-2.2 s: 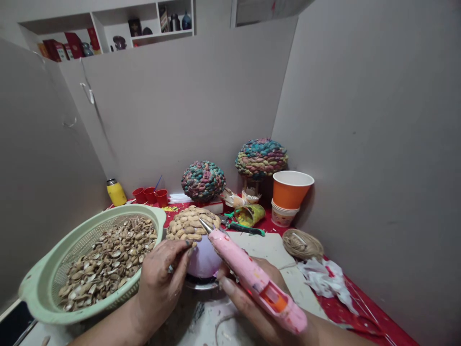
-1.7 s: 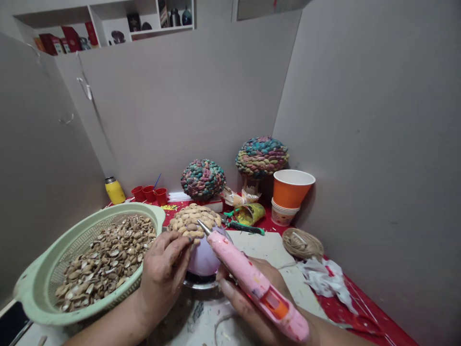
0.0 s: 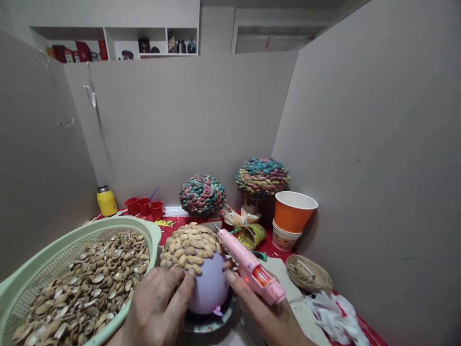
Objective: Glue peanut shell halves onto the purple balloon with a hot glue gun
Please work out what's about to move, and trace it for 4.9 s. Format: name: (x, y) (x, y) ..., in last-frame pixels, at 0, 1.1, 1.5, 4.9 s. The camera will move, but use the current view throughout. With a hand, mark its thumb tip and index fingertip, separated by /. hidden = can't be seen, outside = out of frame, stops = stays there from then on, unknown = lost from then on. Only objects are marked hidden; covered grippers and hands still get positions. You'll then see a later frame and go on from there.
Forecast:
pink hot glue gun: (249, 266) (248, 269) (248, 270) (248, 277)
left hand: (182, 289)/(192, 278) (184, 279)/(191, 274) (188, 281)/(194, 276) (110, 265)/(108, 264)
right hand: (231, 270)/(227, 264) (228, 273)/(225, 266) (228, 274)/(224, 265) (222, 276)/(221, 247)

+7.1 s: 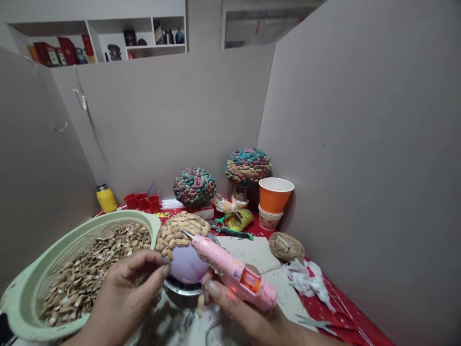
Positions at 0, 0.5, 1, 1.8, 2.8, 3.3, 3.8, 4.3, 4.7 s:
pink hot glue gun: hidden (252, 252) (239, 260) (230, 263) (232, 264) (234, 263) (232, 267) (229, 270) (244, 256)
peanut shell half: hidden hidden hidden (171, 255) (182, 250) (187, 262) (201, 291) (201, 297) (212, 333)
left hand: (171, 270)/(169, 273) (173, 330)/(177, 340) unknown

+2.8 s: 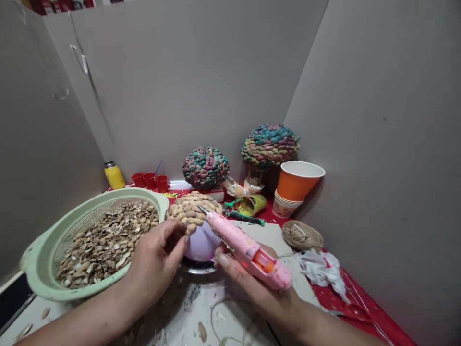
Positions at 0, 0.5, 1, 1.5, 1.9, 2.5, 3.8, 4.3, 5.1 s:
pink hot glue gun: (246, 249) (249, 249) (247, 252) (244, 256) (269, 244) hidden (254, 315) (255, 316) (254, 312)
peanut shell half: (189, 230) (196, 243) (211, 273) (210, 279) (218, 310) (196, 261) (200, 262) stops
left hand: (183, 237)/(187, 237) (191, 249)/(189, 248) (211, 270)/(204, 266) (210, 290)/(206, 275) (222, 323)/(212, 304) (198, 261)/(190, 256) stops
right hand: (219, 253)/(223, 268) (221, 254)/(212, 256) unknown

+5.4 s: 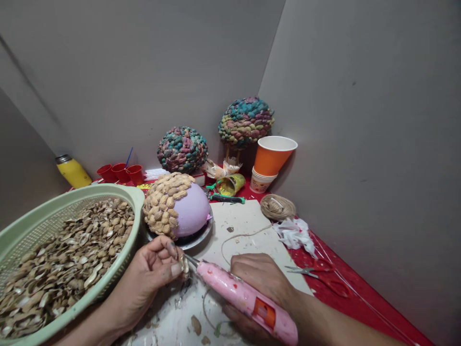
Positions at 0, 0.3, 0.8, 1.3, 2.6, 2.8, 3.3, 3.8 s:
peanut shell half: (184, 265) (184, 265) (182, 261) (182, 259) (178, 254) (178, 254) (180, 257) (182, 262)
left hand: (183, 265)/(174, 259) (183, 265)/(174, 258) (183, 262)/(173, 256) (181, 260)/(173, 254) (177, 255)/(172, 245) (177, 255)/(172, 245) (179, 256)/(172, 250) (181, 262)/(172, 255)
right hand: (220, 304)/(239, 303) (221, 305)/(238, 304) (220, 305)/(239, 304) (221, 306)/(241, 305) (221, 311)/(239, 307) (219, 312)/(236, 305) (217, 317)/(236, 306) (219, 318)/(237, 308)

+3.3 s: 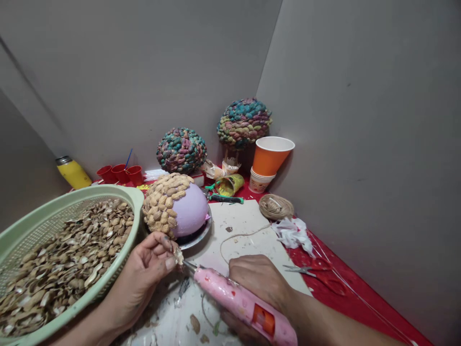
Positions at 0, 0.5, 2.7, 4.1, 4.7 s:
pink hot glue gun: (242, 305) (241, 306) hidden (246, 242) (246, 242)
peanut shell half: (179, 257) (181, 262) (178, 269) (153, 248) (159, 219)
left hand: (177, 256)/(171, 250) (179, 262)/(171, 255) (176, 268)/(167, 262) (145, 249)/(141, 254) (156, 228)/(160, 228)

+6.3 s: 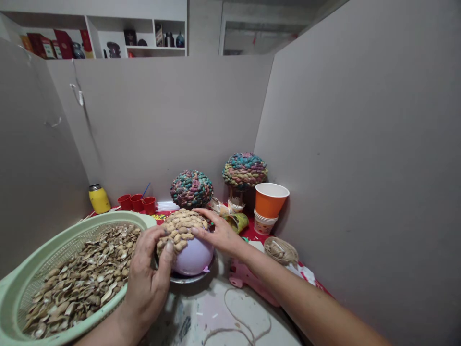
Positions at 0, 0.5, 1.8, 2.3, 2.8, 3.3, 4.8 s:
left hand: (168, 244)/(169, 233) (173, 237)/(175, 220) (175, 242)/(178, 225) (175, 243)/(178, 225) (176, 244)/(180, 226) (183, 250)/(179, 226) (182, 250)/(178, 225)
right hand: (191, 231)/(191, 212) (198, 230)/(197, 210) (188, 250)/(183, 250) (199, 261)/(189, 260) (197, 257)/(189, 257) (195, 256)/(189, 257) (192, 242)/(195, 216)

